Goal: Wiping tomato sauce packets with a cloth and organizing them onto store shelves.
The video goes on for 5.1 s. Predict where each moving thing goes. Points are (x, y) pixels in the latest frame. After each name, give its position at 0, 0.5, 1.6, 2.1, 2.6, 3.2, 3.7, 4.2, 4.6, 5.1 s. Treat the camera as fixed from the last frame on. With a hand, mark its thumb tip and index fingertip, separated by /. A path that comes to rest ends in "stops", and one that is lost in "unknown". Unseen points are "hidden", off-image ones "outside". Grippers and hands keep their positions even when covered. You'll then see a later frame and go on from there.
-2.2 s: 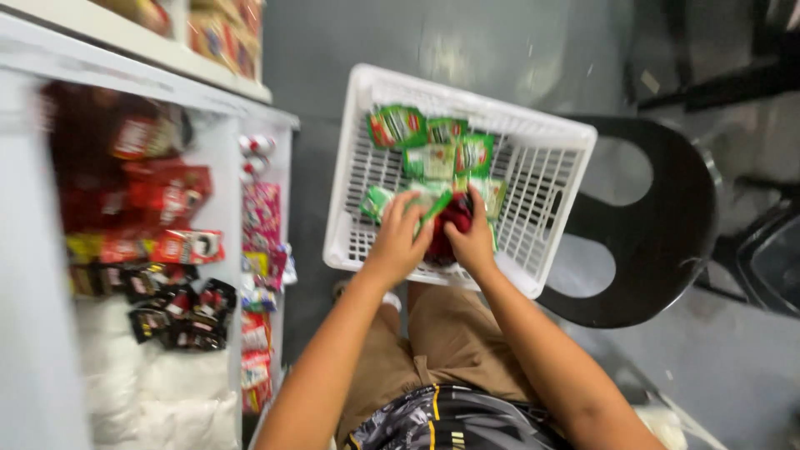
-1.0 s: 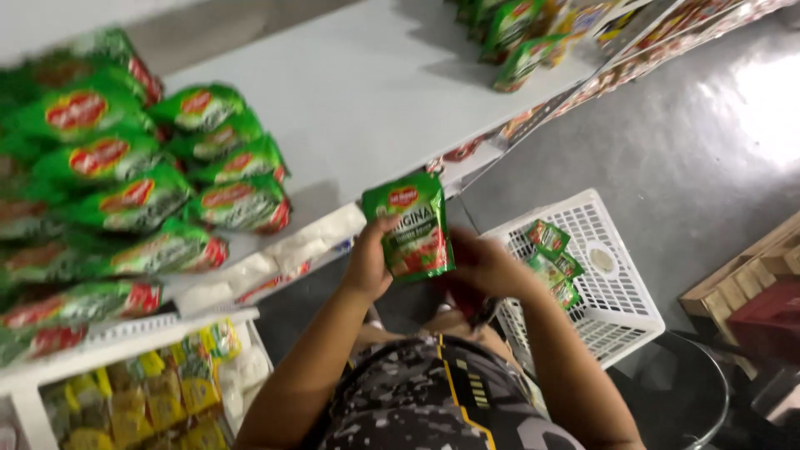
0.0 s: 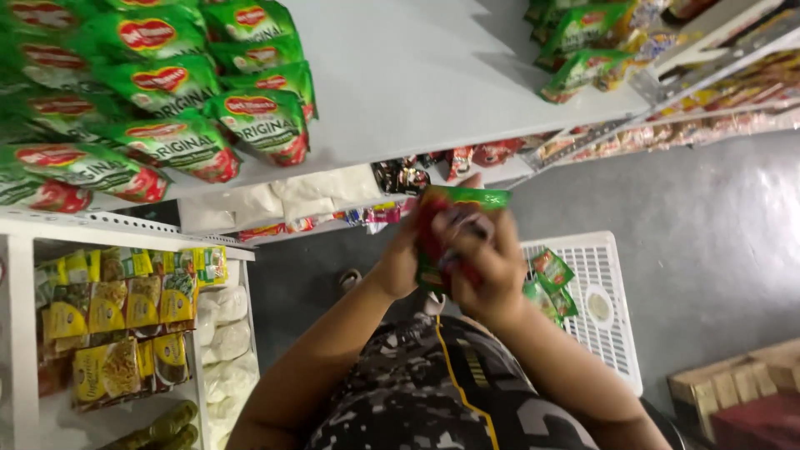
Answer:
green tomato sauce pouch: (460, 231) (422, 219) (434, 235) (436, 240) (428, 235) (434, 223) (465, 249) (512, 283) (526, 308) (490, 265)
dark red cloth: (450, 235) (441, 262) (481, 229) (454, 256) (454, 229) (427, 260) (493, 251) (530, 296) (559, 331) (545, 257)
left hand: (420, 201)/(465, 181) (387, 184)/(429, 158) (412, 198)/(427, 190) (429, 211)/(451, 187) (381, 198)/(440, 166) (396, 194)/(432, 152) (483, 231)/(504, 193) (528, 289)/(545, 252) (561, 307)/(554, 290) (540, 260)/(514, 250)
right hand: (447, 253)/(437, 226) (455, 282)/(433, 281) (472, 233)/(478, 207) (445, 245)/(468, 230) (454, 219)/(465, 198) (435, 266)/(424, 236) (483, 253)/(503, 232) (539, 274)/(563, 274) (582, 312)/(593, 308) (536, 267)/(562, 244)

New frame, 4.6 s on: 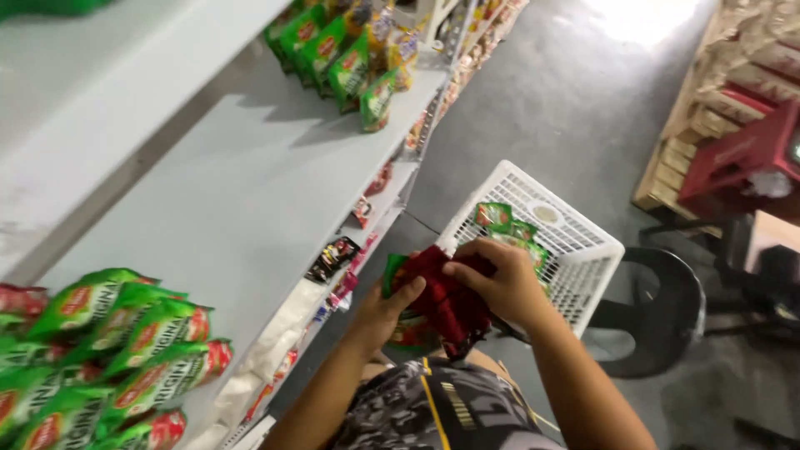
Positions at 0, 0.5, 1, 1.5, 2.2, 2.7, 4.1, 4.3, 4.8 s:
green tomato sauce pouch: (410, 304) (360, 294) (294, 354) (302, 365) (311, 413) (334, 420) outside outside outside
dark red cloth: (448, 297) (370, 270) (327, 294) (310, 346) (333, 395) (315, 382) outside outside outside
left hand: (427, 284)/(423, 265) (384, 262)/(372, 259) (282, 326)/(288, 293) (233, 392)/(290, 344) outside/(264, 395) outside/(290, 396) outside outside outside
right hand: (449, 268)/(454, 257) (372, 284)/(372, 249) (326, 315)/(302, 264) (324, 356)/(301, 339) (345, 387)/(322, 416) (315, 403)/(291, 378) outside outside outside

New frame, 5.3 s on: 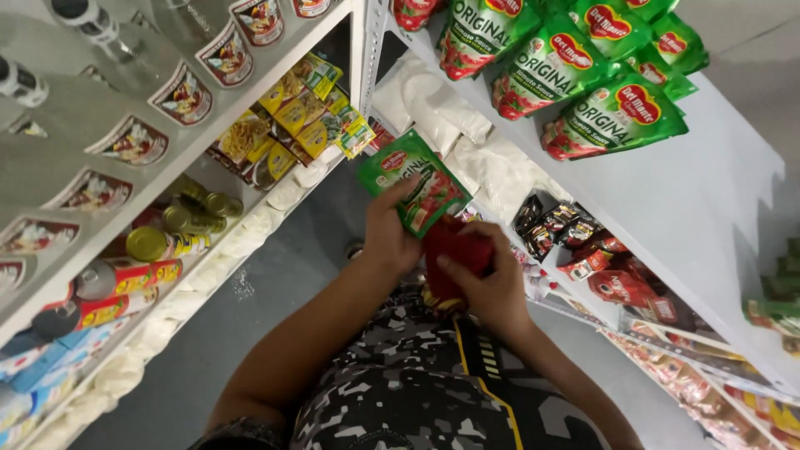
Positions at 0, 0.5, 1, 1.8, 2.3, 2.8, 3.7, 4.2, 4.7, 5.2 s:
green tomato sauce pouch: (415, 183) (409, 194) (401, 207) (415, 214) (435, 220) (453, 223) (487, 210) (539, 225) (539, 247) (539, 231)
dark red cloth: (455, 259) (468, 269) (466, 274) (465, 292) (486, 288) (490, 289) (487, 285) (509, 307) (487, 326) (522, 314)
left hand: (414, 179)/(418, 173) (439, 208)/(421, 171) (422, 228)/(407, 212) (430, 234)/(421, 219) (460, 236)/(452, 206) (473, 244)/(472, 211) (501, 241)/(506, 201) (548, 244)/(551, 215) (546, 246)/(559, 234) (551, 226)/(561, 210)
right hand: (435, 261)/(463, 229) (458, 246)/(468, 222) (442, 262)/(454, 236) (449, 280)/(463, 253) (476, 273)/(478, 246) (488, 258)/(480, 252) (495, 279)/(492, 268) (520, 299)/(525, 280) (512, 319)/(523, 294) (528, 305)/(545, 289)

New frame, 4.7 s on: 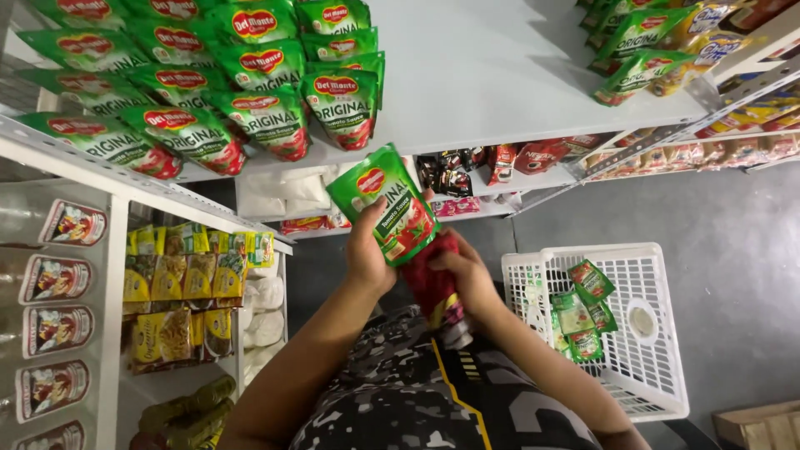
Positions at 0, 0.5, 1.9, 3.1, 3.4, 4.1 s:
green tomato sauce pouch: (385, 205) (363, 202) (362, 195) (417, 234) (404, 225) (423, 236)
dark red cloth: (436, 284) (436, 257) (430, 268) (427, 241) (416, 261) (433, 232)
left hand: (381, 204)/(393, 178) (358, 193)/(367, 166) (374, 185)/(368, 164) (367, 210)/(413, 184) (371, 202)/(410, 175) (380, 195)/(426, 182)
right hand: (446, 260)/(440, 232) (433, 246)/(434, 221) (427, 245)/(432, 218) (428, 252)/(416, 227) (426, 275)/(412, 256) (440, 249)/(428, 224)

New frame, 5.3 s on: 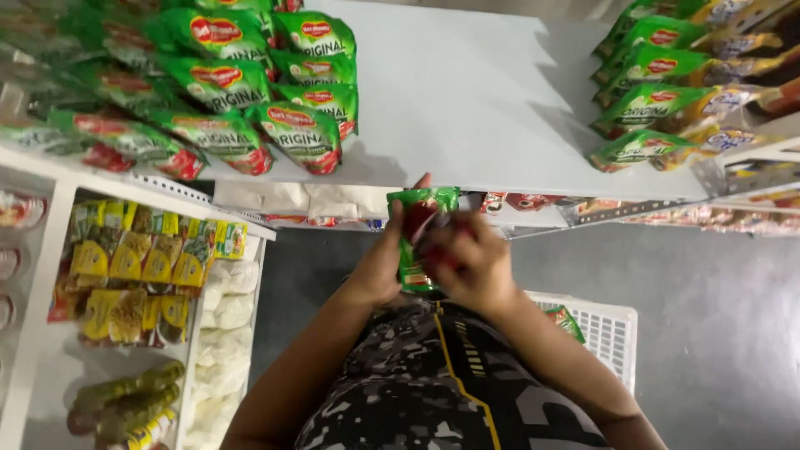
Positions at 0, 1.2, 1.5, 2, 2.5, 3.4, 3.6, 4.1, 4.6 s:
green tomato sauce pouch: (422, 240) (439, 257) (465, 286) (469, 286) (435, 263) (474, 233) (474, 220) (474, 195) (468, 187)
dark red cloth: (436, 238) (492, 274) (473, 343) (463, 305) (451, 294) (478, 320) (483, 315) (490, 285) (468, 249)
left hand: (390, 205)/(421, 179) (434, 230)/(449, 229) (485, 257)/(489, 230) (473, 243)/(508, 257) (422, 206)/(478, 224) (481, 228)/(483, 183) (483, 234)/(479, 165) (475, 216)/(482, 148) (449, 181)/(491, 153)
right hand: (438, 260)/(430, 236) (490, 279)/(502, 256) (470, 299)/(476, 279) (452, 320)/(470, 299) (445, 308)/(443, 294) (485, 312)/(495, 304) (493, 307)/(494, 292) (496, 283)/(497, 273) (463, 262)/(472, 229)

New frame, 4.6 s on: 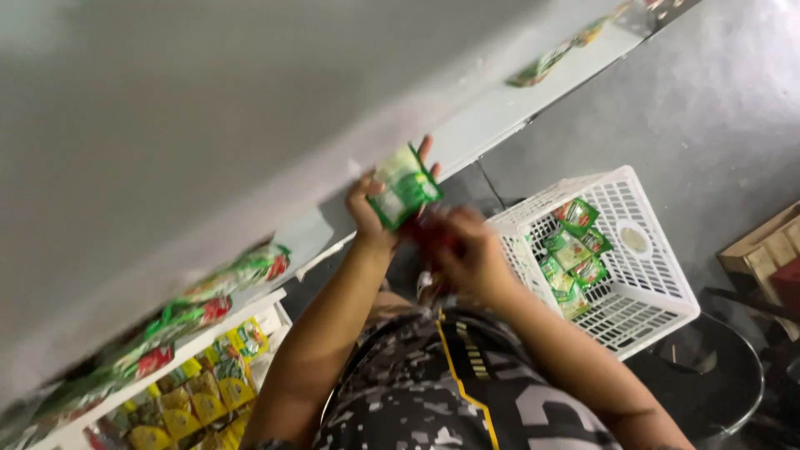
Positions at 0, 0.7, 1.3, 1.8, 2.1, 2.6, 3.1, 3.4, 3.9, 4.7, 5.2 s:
green tomato sauce pouch: (400, 185) (382, 168) (380, 181) (376, 185) (376, 183) (376, 180) (370, 177) (367, 183) (400, 199) (329, 184) (270, 193)
dark red cloth: (434, 241) (430, 236) (427, 250) (426, 248) (420, 249) (414, 256) (418, 247) (463, 215) (393, 240) (413, 232) (358, 219)
left hand: (379, 192)/(402, 138) (369, 181)/(366, 120) (372, 191)/(362, 130) (378, 197)/(355, 137) (375, 194)/(353, 135) (371, 190)/(350, 132) (369, 192)/(345, 133) (355, 190)/(337, 140) (355, 185)/(394, 139) (372, 180)/(288, 145) (320, 167)/(207, 178)
right hand: (437, 255)/(427, 221) (425, 200)/(426, 205) (421, 225)/(423, 216) (425, 229)/(429, 208) (424, 235)/(430, 212) (415, 243)/(423, 214) (409, 237)/(415, 205) (463, 209)/(467, 190) (408, 250)/(408, 238) (389, 241)/(385, 195) (336, 214)/(324, 187)

